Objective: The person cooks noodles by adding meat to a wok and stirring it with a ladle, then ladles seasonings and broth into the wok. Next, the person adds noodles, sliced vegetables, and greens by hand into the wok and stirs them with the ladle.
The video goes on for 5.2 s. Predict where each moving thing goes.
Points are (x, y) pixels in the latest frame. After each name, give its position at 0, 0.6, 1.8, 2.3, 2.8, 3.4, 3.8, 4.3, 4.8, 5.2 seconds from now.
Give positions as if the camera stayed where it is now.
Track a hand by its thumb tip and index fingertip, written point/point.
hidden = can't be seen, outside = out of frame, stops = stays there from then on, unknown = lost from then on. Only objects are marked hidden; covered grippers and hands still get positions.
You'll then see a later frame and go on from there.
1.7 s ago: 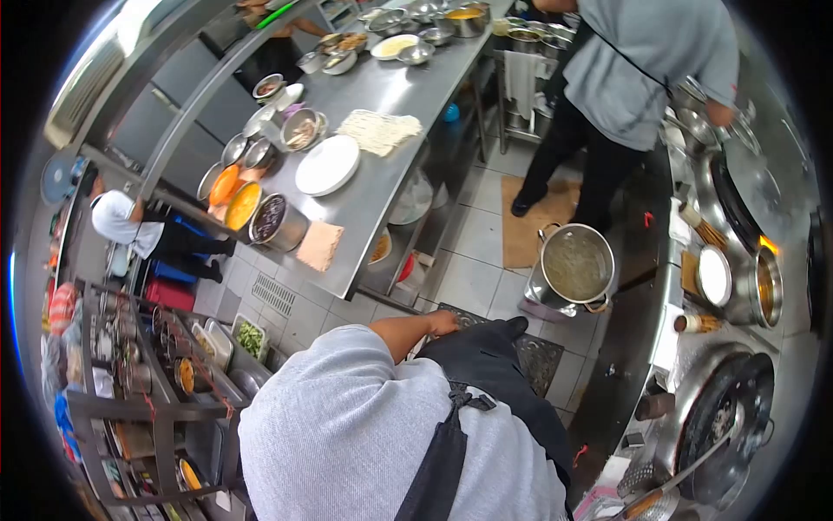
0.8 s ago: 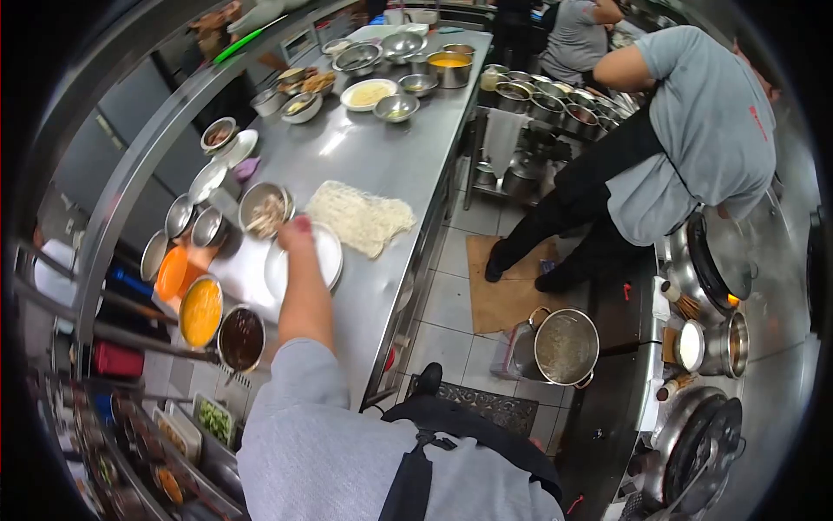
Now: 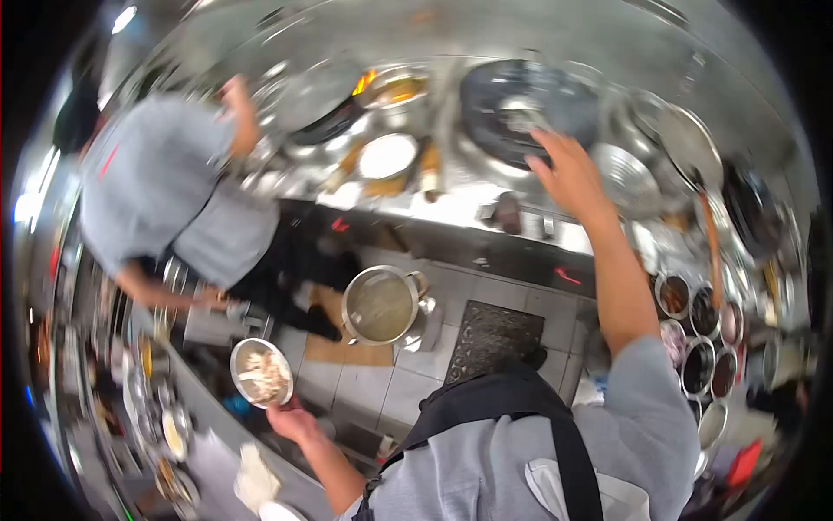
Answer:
small steel bowl: (262, 373) (472, 90) (380, 256) (262, 343) (212, 434) hidden hidden hidden hidden hidden
long steel ladle with wooden grip: (536, 126) (577, 157) (592, 132) (552, 153) (557, 186) (725, 327) (720, 427) (733, 419) (659, 198) (594, 120)
left hand: (272, 401)/(268, 387) (434, 108)/(432, 113) (357, 292)/(362, 293) (266, 377)/(268, 373) (230, 438)/(234, 441) (441, 367)/(446, 362) (472, 363)/(470, 361) (494, 347)/(492, 346) (550, 165)/(548, 151) (533, 152)/(538, 148)
right hand: (531, 170)/(533, 140) (585, 230)/(584, 214) (600, 173)/(602, 161) (555, 204)/(558, 187) (556, 253)/(552, 252) (661, 391)/(671, 380) (671, 458)/(675, 454) (687, 457)/(692, 445) (660, 308)/(650, 281) (577, 188)/(583, 180)

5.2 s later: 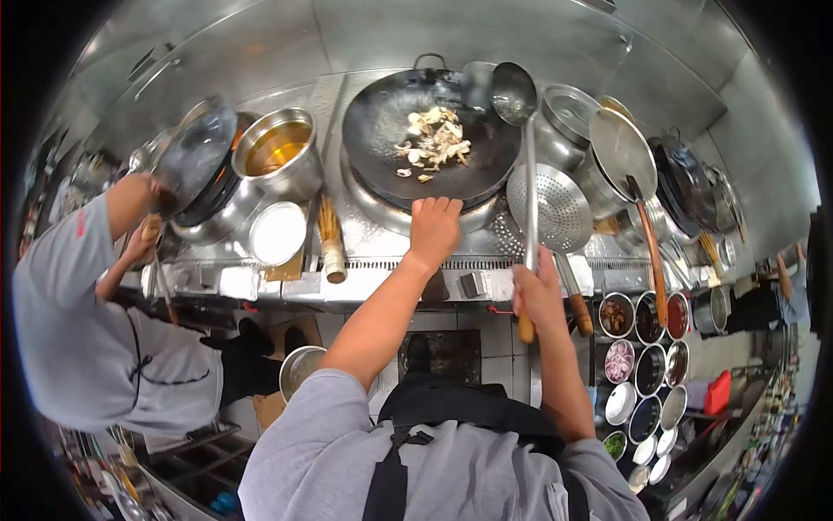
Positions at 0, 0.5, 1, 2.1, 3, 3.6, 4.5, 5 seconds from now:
long steel ladle with wooden grip: (530, 163) (687, 388) (646, 428) (671, 418) (551, 181) (674, 382) (664, 379) (698, 368)
left hand: (454, 212)/(459, 205) (461, 234)/(466, 212) (459, 244)/(463, 223) (462, 245)/(464, 228) (460, 249)/(460, 232) (469, 243)/(469, 228) stops
right hand: (517, 268)/(522, 249) (618, 453)/(628, 439) (593, 476)/(601, 464) (620, 468)/(625, 455) (537, 283)/(538, 261) (624, 444)/(630, 431) (632, 440)/(631, 424) (665, 427)/(666, 408)

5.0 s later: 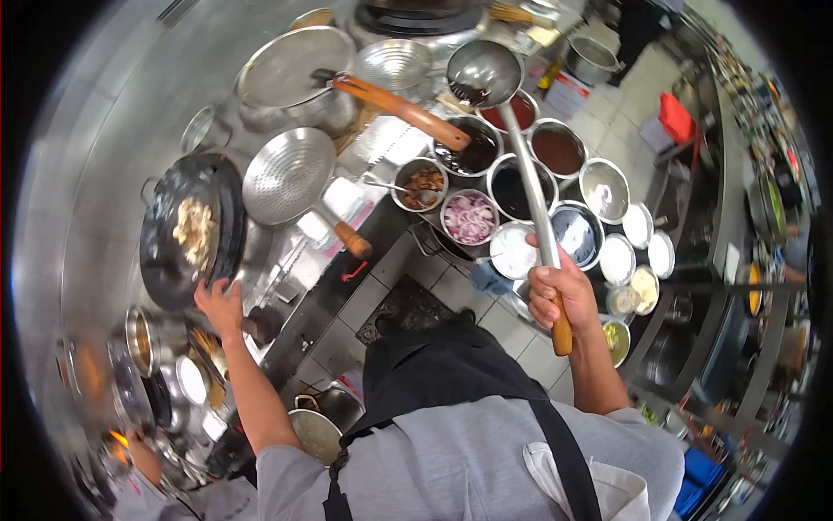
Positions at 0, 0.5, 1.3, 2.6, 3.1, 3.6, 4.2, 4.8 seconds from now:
long steel ladle with wooden grip: (521, 154) (204, 242) (185, 279) (192, 280) (207, 247) (187, 222) (182, 368) (312, 433)
left hand: (236, 284)/(225, 280) (229, 301)/(218, 296) (219, 312)/(210, 306) (383, 268)/(377, 248) (378, 264)/(374, 255) (387, 283)/(362, 260) (360, 333)/(347, 324) (466, 447)/(470, 441)
right hand: (539, 271)/(527, 239) (261, 296)/(256, 272) (239, 288)/(233, 265) (255, 290)/(241, 269) (289, 281)/(273, 257) (263, 269)/(256, 246) (268, 360)/(257, 352) (332, 411)/(325, 408)

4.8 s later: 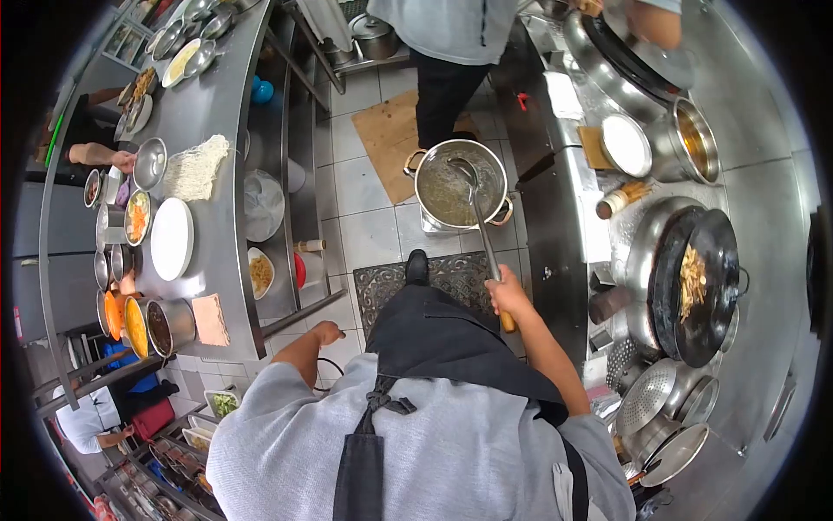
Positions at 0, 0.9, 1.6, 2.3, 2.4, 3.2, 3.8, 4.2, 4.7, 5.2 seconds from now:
long steel ladle with wooden grip: (480, 221) (480, 242) (468, 229) (462, 227) (460, 231) (546, 255) (706, 395) (710, 397) (577, 268) (474, 224)
left hand: (344, 335)/(345, 337) (374, 332)/(373, 330) (176, 147)/(158, 150) (172, 135)/(166, 147) (172, 137)/(165, 147) (268, 170)/(274, 168) (685, 288)/(688, 277) (632, 350)/(640, 334) (368, 328)/(373, 321) (385, 298)/(384, 297)
right hand: (489, 279)/(493, 265) (507, 299)/(499, 292) (494, 304)/(485, 292) (463, 310)/(457, 295) (463, 310)/(457, 296) (541, 363)/(534, 337) (664, 428)/(669, 411) (642, 431)/(658, 424) (553, 373)/(560, 347) (477, 276)/(480, 264)

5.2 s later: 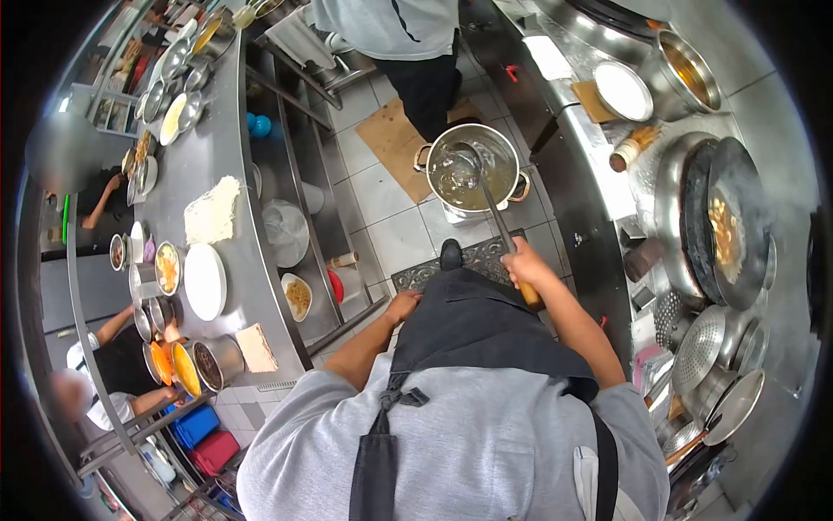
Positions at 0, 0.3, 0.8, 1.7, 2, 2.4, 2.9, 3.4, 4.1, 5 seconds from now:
long steel ladle with wooden grip: (492, 204) (490, 204) (585, 221) (734, 349) (731, 367) outside (483, 520) outside outside (747, 273)
left hand: (422, 295)/(422, 295) (403, 286)/(403, 287) (456, 302)/(450, 293) (719, 279)/(721, 278) (718, 278)/(722, 279) (711, 279)/(718, 278) (694, 287)/(711, 286) (692, 293)/(707, 287) (694, 289)/(709, 285) (716, 267)/(723, 274)
right hand: (506, 256)/(507, 243) (517, 260)/(509, 251) (605, 315)/(592, 293) (661, 404)/(682, 401) (653, 398)/(668, 400) (552, 501)/(555, 501) (442, 488)/(445, 498) (445, 504)/(447, 503) (479, 520)/(482, 519) (697, 313)/(703, 310)

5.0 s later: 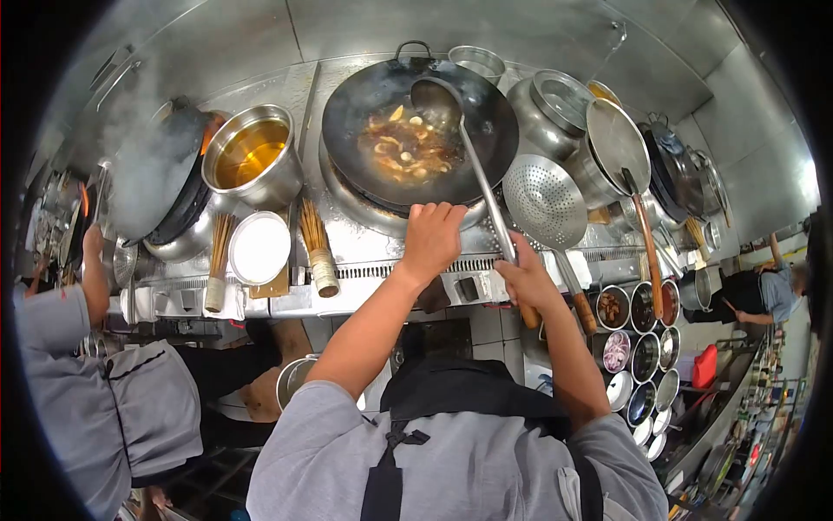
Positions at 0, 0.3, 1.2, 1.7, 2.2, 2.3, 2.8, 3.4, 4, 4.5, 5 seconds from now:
long steel ladle with wooden grip: (474, 160) (505, 172) (653, 337) (668, 402) (669, 404) (668, 405) (664, 414) (663, 421) (659, 433) (662, 430) (658, 439)
small metal seasoning spoon: (677, 432) (677, 432) (677, 432) (670, 431) (670, 447) (671, 441) (663, 430) (654, 447) (660, 474) (638, 478) (667, 469)
left hand: (454, 220)/(464, 210) (489, 212)/(485, 199) (626, 373)/(627, 352) (648, 432)/(646, 415) (653, 428)/(648, 415) (653, 428)/(647, 415) (648, 438)/(645, 425) (649, 438)/(646, 428) (645, 446)/(641, 438) (649, 446)/(645, 435) (645, 451)/(642, 443)
right hand: (497, 266)/(498, 240) (503, 290)/(509, 257) (666, 456)/(666, 454) (682, 431)/(676, 432) (673, 455)/(672, 454) (675, 451)/(672, 450) (672, 444)/(668, 442) (662, 456)/(660, 455) (663, 482)/(663, 481) (642, 491)/(639, 488) (670, 474)/(669, 473)

